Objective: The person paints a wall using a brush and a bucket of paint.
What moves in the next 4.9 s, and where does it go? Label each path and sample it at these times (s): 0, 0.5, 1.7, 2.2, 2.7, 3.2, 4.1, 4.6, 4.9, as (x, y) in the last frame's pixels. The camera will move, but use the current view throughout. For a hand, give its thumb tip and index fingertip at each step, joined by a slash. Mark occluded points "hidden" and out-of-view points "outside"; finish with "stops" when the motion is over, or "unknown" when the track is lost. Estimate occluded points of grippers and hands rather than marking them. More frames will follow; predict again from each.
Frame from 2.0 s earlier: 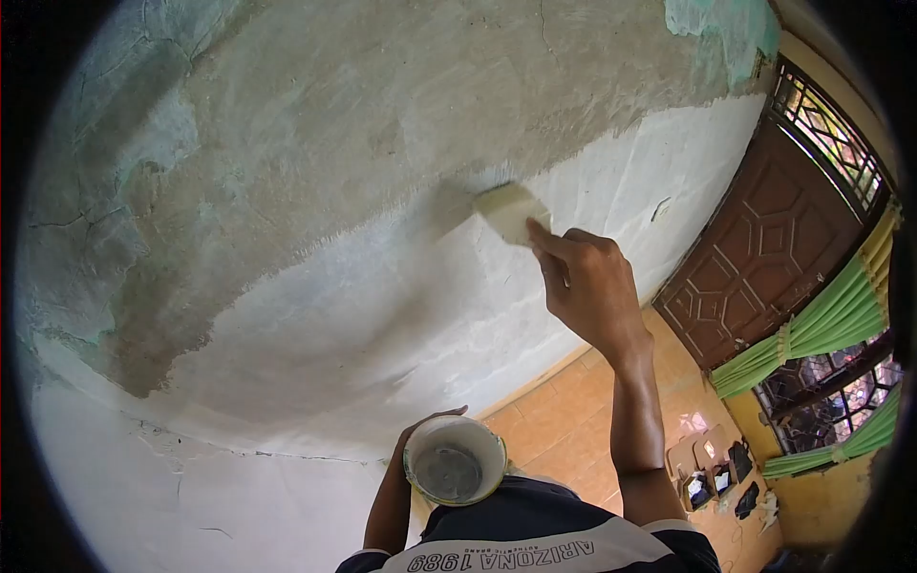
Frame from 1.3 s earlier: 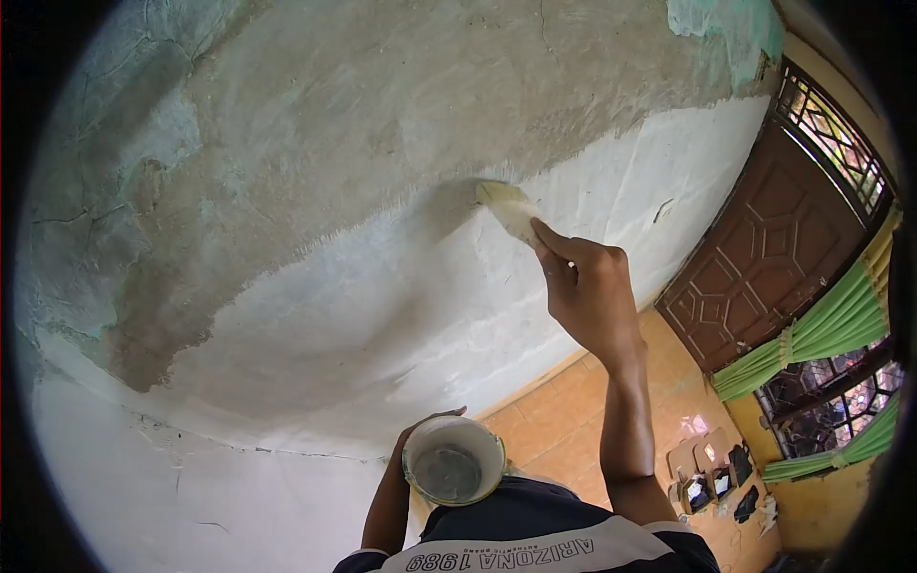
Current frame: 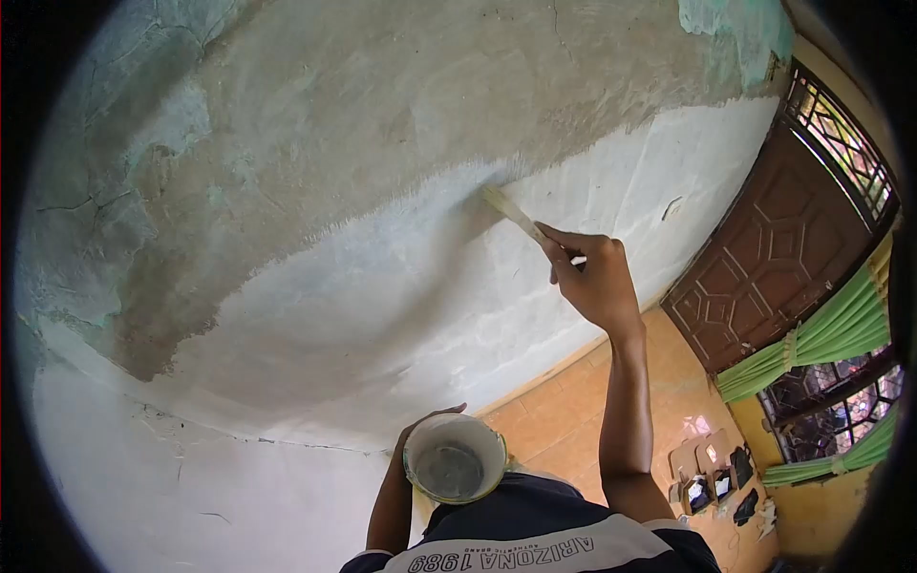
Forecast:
wide flat paintbrush: (521, 219) (522, 236) (504, 390) (473, 444) (477, 478) (463, 489) (457, 483) (506, 407) (468, 475)
small white paint bucket: (456, 458) (457, 456) (461, 460) (490, 464) (488, 486) (479, 491) (479, 480) (464, 465) (477, 471)
left hand: (449, 421)/(458, 409) (454, 422)/(462, 408) (458, 422)/(468, 410) (493, 386)/(503, 422) (496, 411)/(489, 448) (494, 424)/(491, 453) (489, 417)/(485, 439) (458, 402)/(477, 417) (491, 404)/(489, 432)
right hand: (548, 244)/(540, 222) (548, 260)/(536, 237) (542, 406)/(514, 383) (505, 463)/(481, 445) (500, 495)/(497, 494) (488, 502)/(480, 497) (488, 480)/(463, 477) (537, 424)/(519, 388) (502, 469)/(471, 467)

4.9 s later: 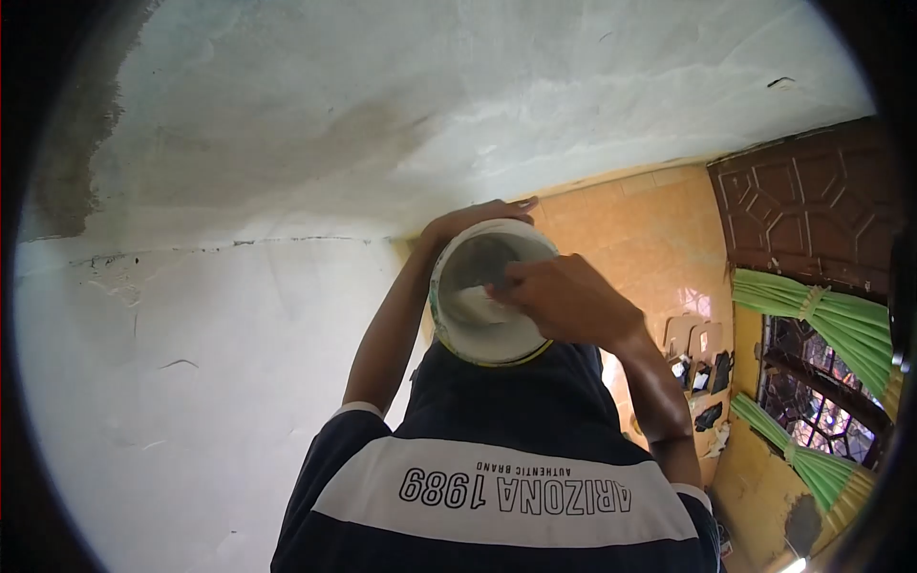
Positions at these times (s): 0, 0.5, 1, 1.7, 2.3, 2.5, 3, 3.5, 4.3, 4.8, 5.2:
wide flat paintbrush: (484, 301) (491, 315) (479, 300) (560, 157) outside hidden hidden outside outside outside outside
small white paint bucket: (496, 292) (496, 309) (496, 313) (472, 293) (474, 276) (473, 271) stops
left hand: (532, 202)/(520, 240) (538, 225)/(531, 255) (535, 225)/(524, 261) (466, 209)/(482, 220) (480, 195)/(486, 220) (482, 190)/(486, 218) (485, 182)/(493, 209) (484, 178)/(493, 209) (482, 186)/(489, 214) stops
right hand: (532, 301)/(491, 289) (518, 313)/(507, 314) (512, 307)/(471, 296) (599, 214)/(585, 164) (706, 7)/outside unknown

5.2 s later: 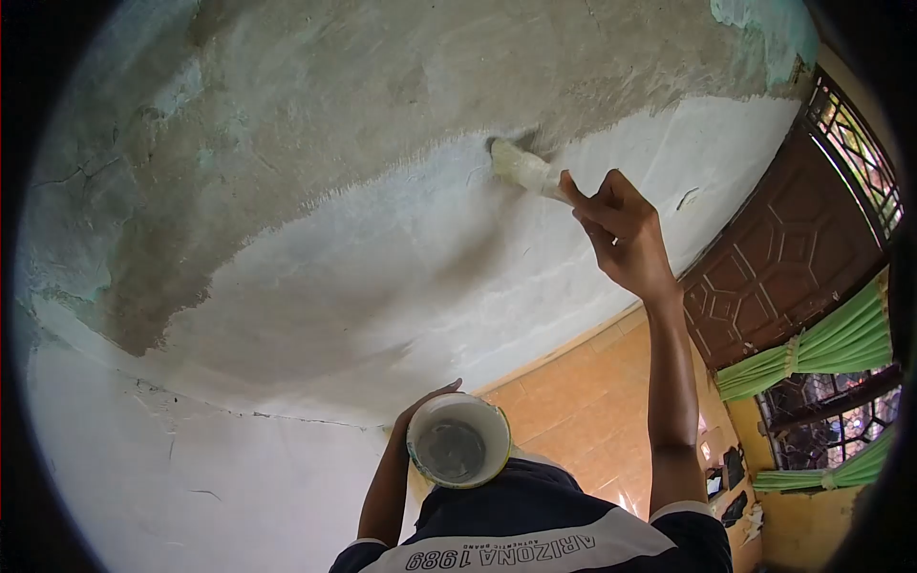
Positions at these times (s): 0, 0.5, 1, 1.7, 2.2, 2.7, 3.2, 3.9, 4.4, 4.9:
wide flat paintbrush: (536, 175) (537, 171) (538, 171) (555, 185) (571, 173) (549, 186) (567, 142) (548, 183) (545, 207) (559, 135)
left hand: (458, 381)/(465, 402) (458, 383)/(462, 403) (454, 386)/(465, 409) (471, 385)/(479, 407) (457, 387)/(466, 410) (463, 386)/(468, 405) (477, 374)/(481, 395) (474, 374)/(477, 395) stops
right hand: (582, 212)/(562, 177) (572, 217)/(562, 180) (570, 222)/(557, 181) (568, 239)/(576, 193) (592, 228)/(603, 184) (569, 242)/(563, 200) (594, 189)/(587, 148) (577, 224)/(568, 185) (572, 248)/(560, 213) (583, 208)/(571, 165)

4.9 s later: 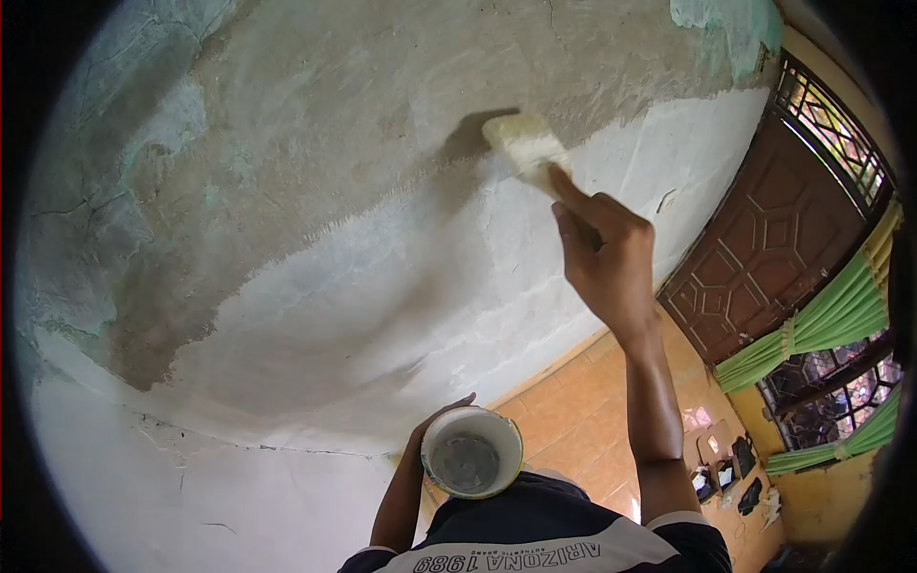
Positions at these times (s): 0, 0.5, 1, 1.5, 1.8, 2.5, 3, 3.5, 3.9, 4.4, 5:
wide flat paintbrush: (537, 156) (536, 192) (541, 209) (523, 193) (536, 198) (546, 176) (548, 195) (551, 184) (552, 187) (551, 192) (532, 197)
small white paint bucket: (471, 453) (472, 454) (473, 455) (465, 458) (474, 462) (471, 461) (480, 463) (485, 469) (493, 464) (501, 446) (494, 436)
left hand: (471, 396)/(474, 415) (470, 398)/(474, 417) (471, 400)/(476, 420) (459, 403)/(467, 425) (472, 407)/(478, 427) (461, 409)/(467, 427) (465, 406)/(475, 429) (471, 415)/(482, 429) (483, 410)/(490, 426) (498, 389)/(503, 410) (497, 381)/(502, 400)
right hand: (564, 221)/(550, 182) (571, 226)/(552, 199) (572, 246)/(554, 215) (537, 238)/(525, 199) (556, 244)/(547, 205) (584, 216)/(564, 189) (575, 233)/(559, 201) (577, 233)/(562, 201) (577, 235)/(562, 205) (581, 238)/(567, 207) (562, 234)/(546, 206)

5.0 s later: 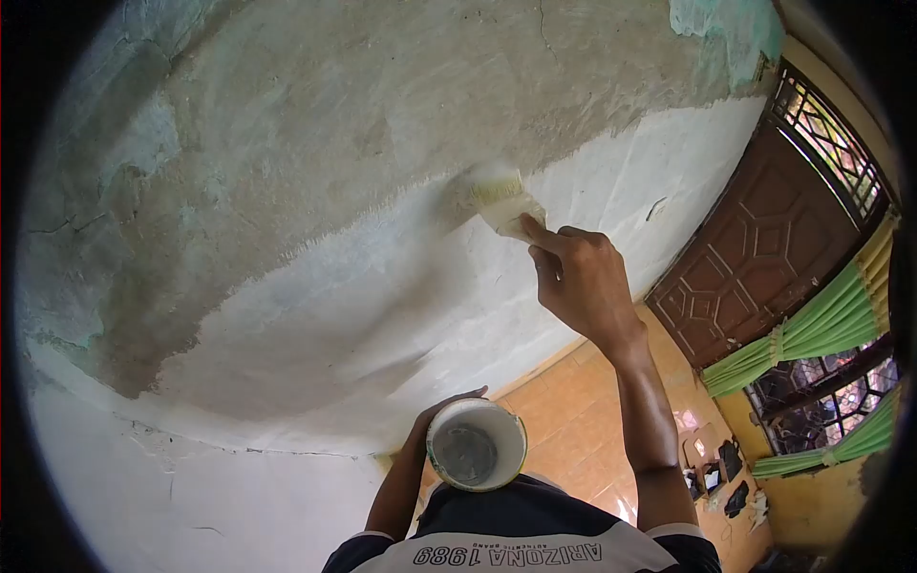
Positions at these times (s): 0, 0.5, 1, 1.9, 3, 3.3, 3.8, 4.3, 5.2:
wide flat paintbrush: (514, 213) (519, 225) (525, 241) (519, 246) (536, 184) (529, 186) (540, 189) (535, 195) (552, 182)
small white paint bucket: (476, 444) (470, 444) (464, 445) (460, 450) (461, 452) (462, 453) (466, 450) (468, 461) (477, 462)
left hand: (479, 390)/(484, 409) (476, 390)/(478, 409) (470, 388)/(471, 411) (459, 393)/(462, 415) (464, 398)/(468, 423) (461, 398)/(466, 422) (468, 398)/(471, 418) (468, 407)/(471, 427) (477, 408)/(480, 425)
right hand: (543, 252)/(528, 223) (548, 259)/(531, 230) (554, 267)/(540, 244) (551, 272)/(533, 246) (567, 225)/(551, 191) (555, 231)/(542, 200) (561, 233)/(550, 200) (546, 241)/(542, 202) (577, 219)/(566, 192)

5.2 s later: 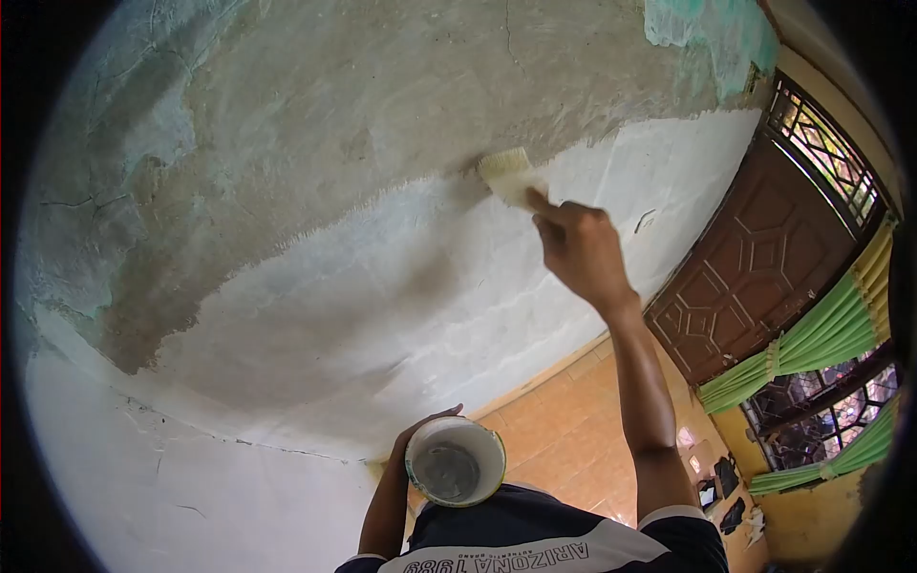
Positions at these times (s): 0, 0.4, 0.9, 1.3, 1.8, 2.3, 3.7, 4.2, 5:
wide flat paintbrush: (520, 186) (527, 195) (539, 190) (573, 180) (568, 190) (575, 171) (558, 192) (552, 217) (533, 212)
right hand: (544, 220)/(534, 195) (552, 224)/(537, 200) (549, 231)/(545, 197) (573, 216)/(588, 193) (576, 227)/(571, 220) (577, 216)/(579, 203) (564, 228)/(567, 229) (566, 236)/(567, 233) (552, 233)/(554, 230)

